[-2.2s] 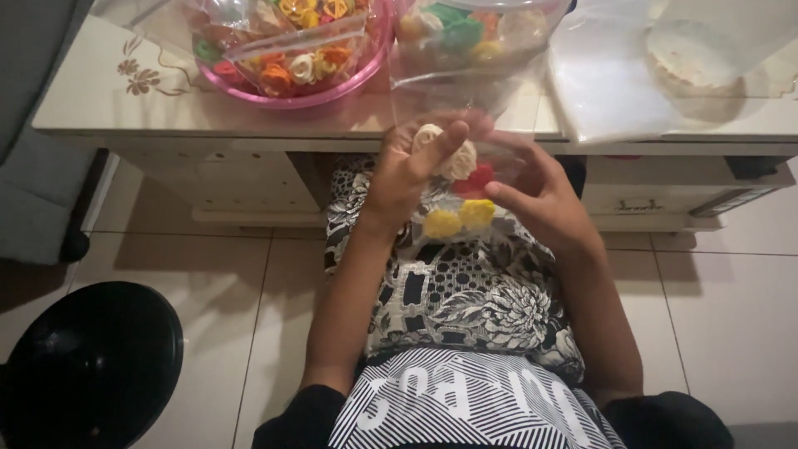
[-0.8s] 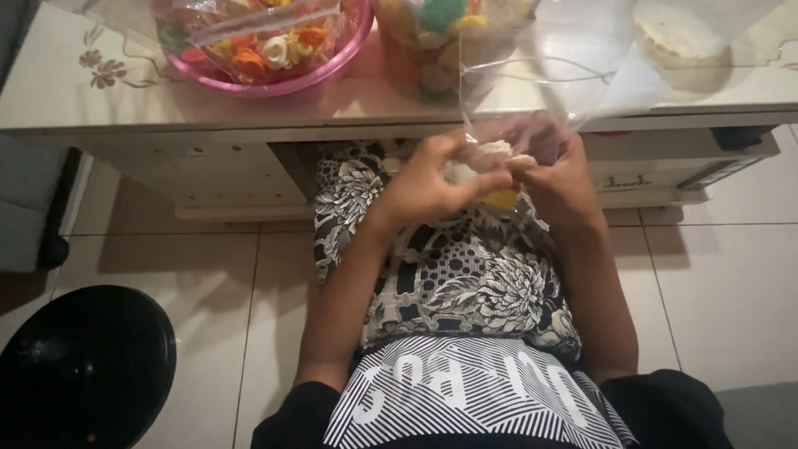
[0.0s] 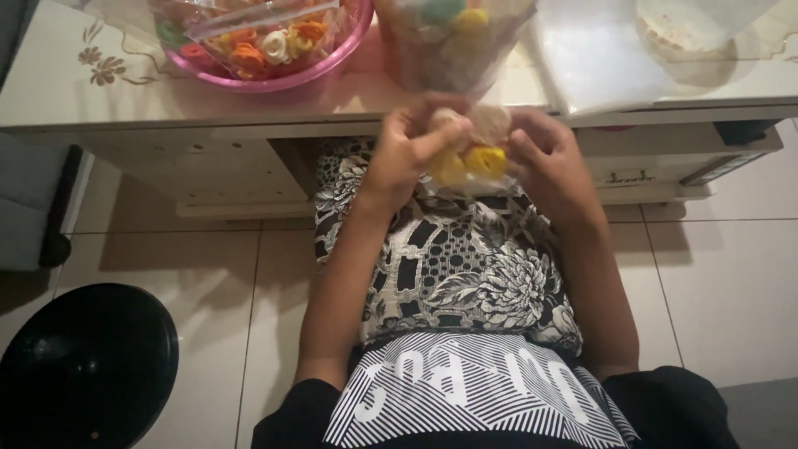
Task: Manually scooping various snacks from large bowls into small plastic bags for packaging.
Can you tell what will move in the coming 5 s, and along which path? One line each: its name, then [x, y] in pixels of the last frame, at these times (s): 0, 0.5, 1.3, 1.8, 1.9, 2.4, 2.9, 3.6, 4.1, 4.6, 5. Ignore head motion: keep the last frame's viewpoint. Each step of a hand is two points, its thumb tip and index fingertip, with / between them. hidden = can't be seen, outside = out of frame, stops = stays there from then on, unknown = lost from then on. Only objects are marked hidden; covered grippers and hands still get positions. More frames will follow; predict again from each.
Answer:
small clear plastic bag of colored crackers: [469, 131] [465, 125] [455, 112] [448, 114] [452, 104] [455, 116] [459, 110] [449, 106] stops
left hand: [475, 129]/[470, 96] [500, 150]/[489, 114] [474, 130]/[474, 97] [465, 130]/[471, 113] [467, 120]/[476, 110] [444, 112]/[437, 85] [478, 129]/[482, 94] [447, 103]/[456, 77] [452, 108]/[459, 83] [472, 127]/[468, 90] [446, 103]/[452, 85]
right hand: [498, 139]/[494, 124] [480, 157]/[493, 115] [486, 149]/[497, 110] [494, 144]/[498, 114] [501, 138]/[522, 122] [489, 154]/[501, 152] [498, 142]/[504, 122] [489, 137]/[499, 123] [499, 137]/[515, 135] [493, 137]/[499, 130] [481, 154]/[474, 113]

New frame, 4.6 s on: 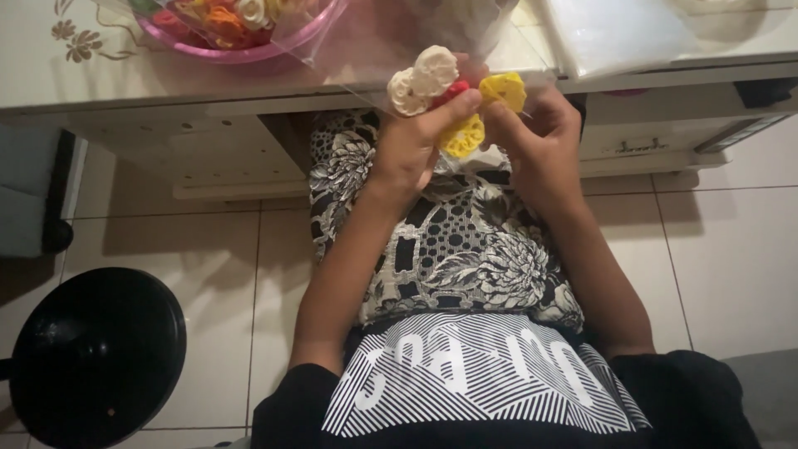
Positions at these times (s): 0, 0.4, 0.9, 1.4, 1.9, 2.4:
left hand: [471, 104]/[466, 63] [441, 78]/[448, 58] [425, 73]/[439, 61] [466, 96]/[465, 63] [474, 92]/[476, 74] [467, 91]/[450, 53]
right hand: [494, 113]/[500, 105] [481, 132]/[473, 88] [464, 138]/[475, 80] [478, 118]/[474, 90] [485, 119]/[490, 98] [487, 121]/[488, 84]

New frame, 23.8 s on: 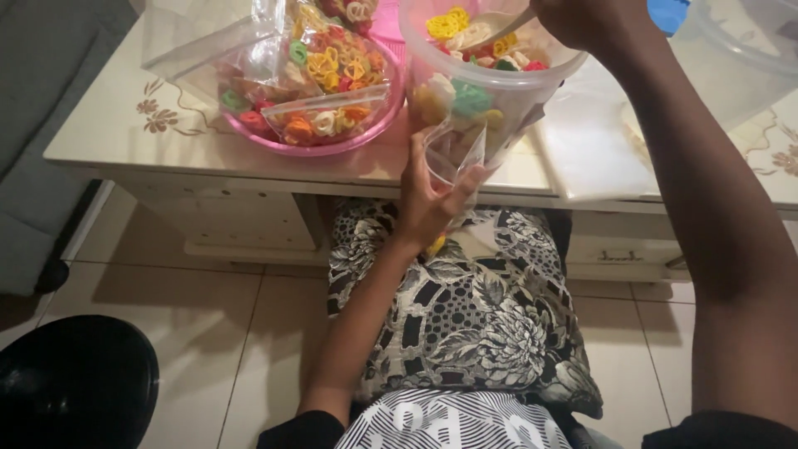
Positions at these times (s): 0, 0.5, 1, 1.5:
small clear plastic bag of colored crackers: [459, 187] [459, 189] [463, 192] [468, 205]
white plastic serving spoon: hidden hidden [545, 13] [554, 92]
cream wheel-shaped cracker: hidden hidden [502, 9] [505, 95]
left hand: [489, 167]/[452, 127] [484, 170]/[448, 126] [491, 174]/[458, 129] [485, 192]/[491, 141]

